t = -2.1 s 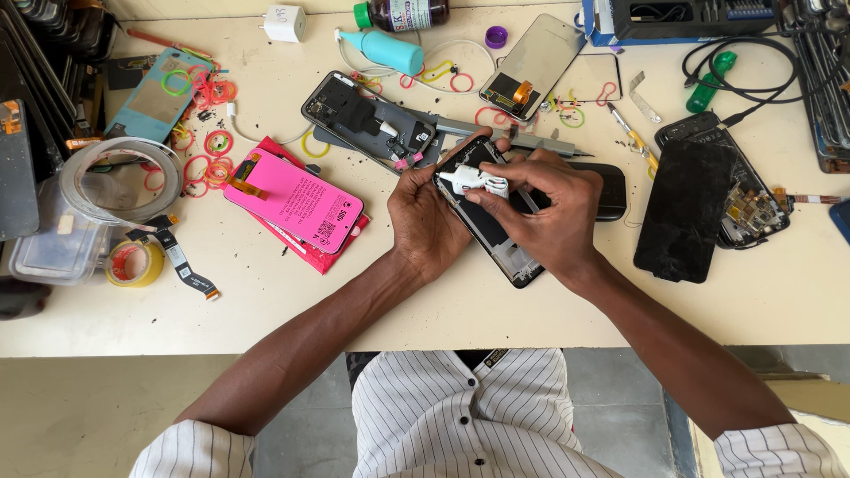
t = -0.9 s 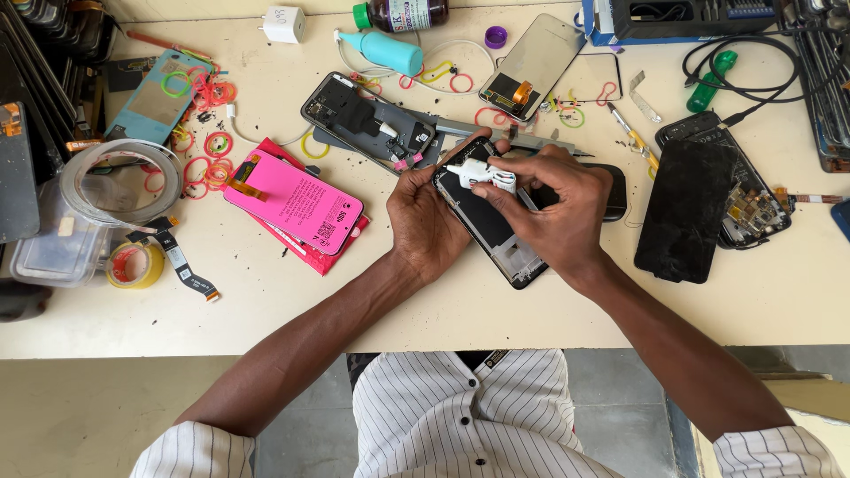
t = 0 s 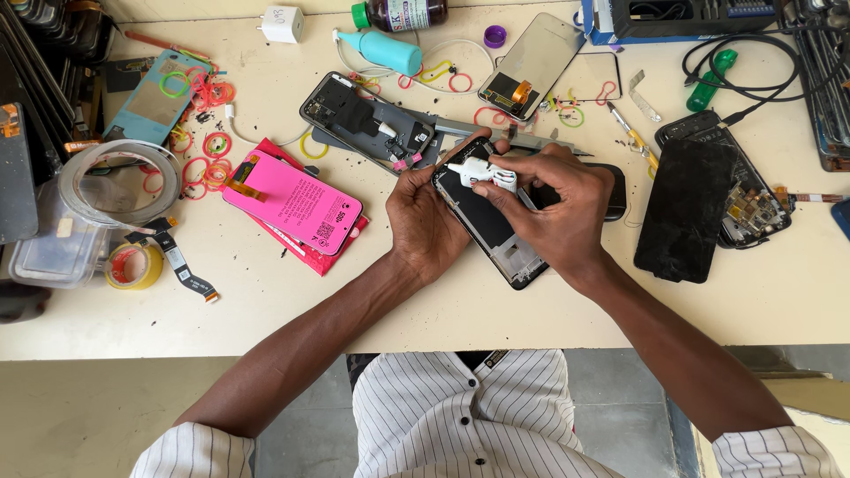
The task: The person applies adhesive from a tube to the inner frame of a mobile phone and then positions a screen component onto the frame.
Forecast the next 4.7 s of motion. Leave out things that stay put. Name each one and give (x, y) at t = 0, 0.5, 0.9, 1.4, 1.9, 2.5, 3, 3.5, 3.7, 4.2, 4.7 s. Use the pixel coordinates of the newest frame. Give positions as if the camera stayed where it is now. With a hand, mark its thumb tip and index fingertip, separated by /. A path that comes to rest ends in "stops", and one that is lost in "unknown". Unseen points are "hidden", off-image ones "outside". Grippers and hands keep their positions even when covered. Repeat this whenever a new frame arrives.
phone inner frame: (489, 215) (494, 219) (492, 215) (474, 214) (470, 225) (471, 227) (471, 217) stops
white adhesive tube: (485, 174) (477, 204) (583, 110) (572, 141) (563, 153) (567, 178) (561, 167) (570, 167) (570, 168) (562, 165) (564, 170)
left hand: (434, 168)/(482, 144) (430, 166)/(476, 142) (427, 150)/(482, 123) (397, 146)/(482, 123) (407, 150)/(487, 133) (409, 149)/(493, 133) (409, 140)/(493, 124) (401, 145)/(484, 123) (400, 139)/(481, 118) (407, 138)/(489, 119) (407, 139)/(487, 121)
right hand: (482, 188)/(498, 157) (478, 221)/(481, 183) (554, 133)/(581, 85) (543, 140)/(564, 124) (525, 151)/(538, 133) (531, 133)/(526, 130) (522, 130)/(520, 128) (525, 125)/(525, 125) (524, 124)/(527, 122) (519, 129)/(521, 124) (522, 131)/(523, 128)

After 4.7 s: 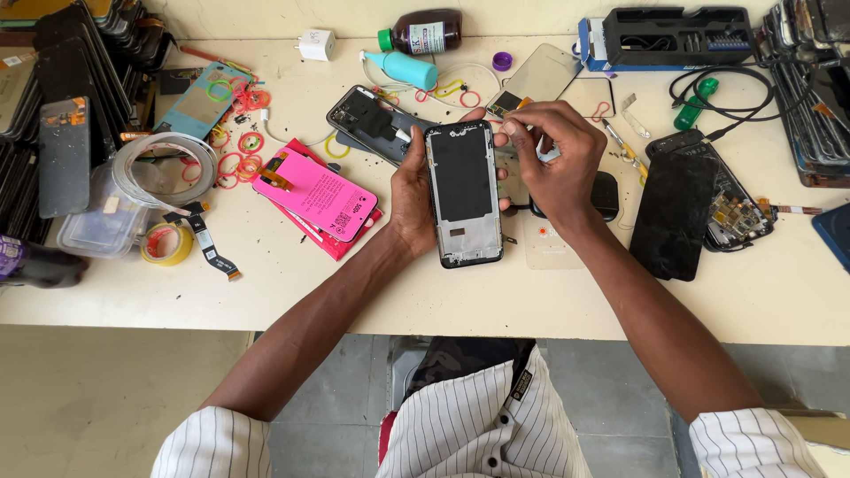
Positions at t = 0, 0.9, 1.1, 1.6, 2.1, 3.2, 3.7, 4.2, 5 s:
phone inner frame: (464, 194) (462, 187) (463, 188) (465, 173) (231, 156) (345, 184) (417, 193) (417, 187) (457, 165)
white adhesive tube: (546, 147) (544, 149) (541, 151) (578, 160) (560, 160) (560, 160) (560, 160) (560, 160) hidden
pink-backed replacement screen: (316, 193) (316, 193) (316, 193) (316, 193) (330, 207) (476, 183) (515, 216) (511, 180) (534, 117)
left hand: (412, 124)/(482, 113) (413, 128)/(483, 127) (413, 127)/(485, 127) (403, 102)/(494, 101) (120, 95)/(236, 81) (268, 84)/(394, 125) (379, 86)/(473, 153) (384, 87)/(467, 130) (401, 80)/(494, 101)
right hand: (512, 120)/(513, 117) (528, 115)/(513, 110) (520, 119)/(508, 112) (499, 162)/(489, 162) (322, 247)/(332, 177) (531, 214)/(523, 140) (571, 221)/(548, 154) (575, 169)/(565, 35) (583, 91)/(520, 93)

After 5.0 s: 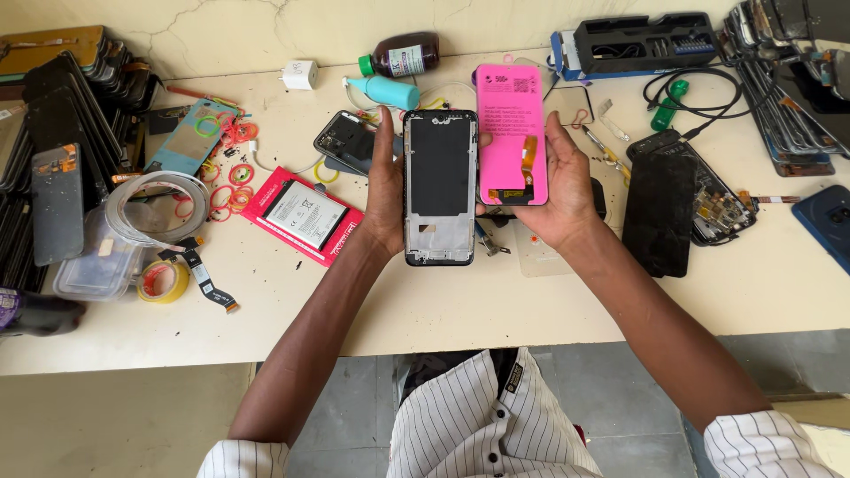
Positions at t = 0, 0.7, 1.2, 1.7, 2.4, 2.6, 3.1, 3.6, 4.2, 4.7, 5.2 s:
phone inner frame: (440, 187) (422, 178) (424, 178) (446, 174) (446, 167) (441, 163) (435, 163) (446, 179) stops
pink-backed replacement screen: (511, 134) (524, 123) (520, 125) (522, 113) (485, 111) (479, 117) (465, 146) (453, 161) (450, 165) (448, 164) (456, 160)
left hand: (377, 110)/(471, 122) (364, 131)/(435, 123) (372, 134)/(405, 101) (407, 145)/(407, 107) (407, 146)/(400, 103) (398, 144)/(390, 104) (400, 144)/(387, 97) (427, 155)/(410, 105) (433, 155)/(413, 106) (433, 156)/(413, 106) (424, 155)/(407, 105)
right hand: (555, 108)/(496, 114) (559, 116)/(507, 98) (558, 114)/(502, 104) (540, 124)/(537, 74) (490, 169)/(504, 103) (486, 176)/(495, 106) (481, 188)/(481, 127) (470, 203)/(467, 143) (461, 204)/(461, 145) (461, 204)/(463, 147) (467, 198)/(468, 143)

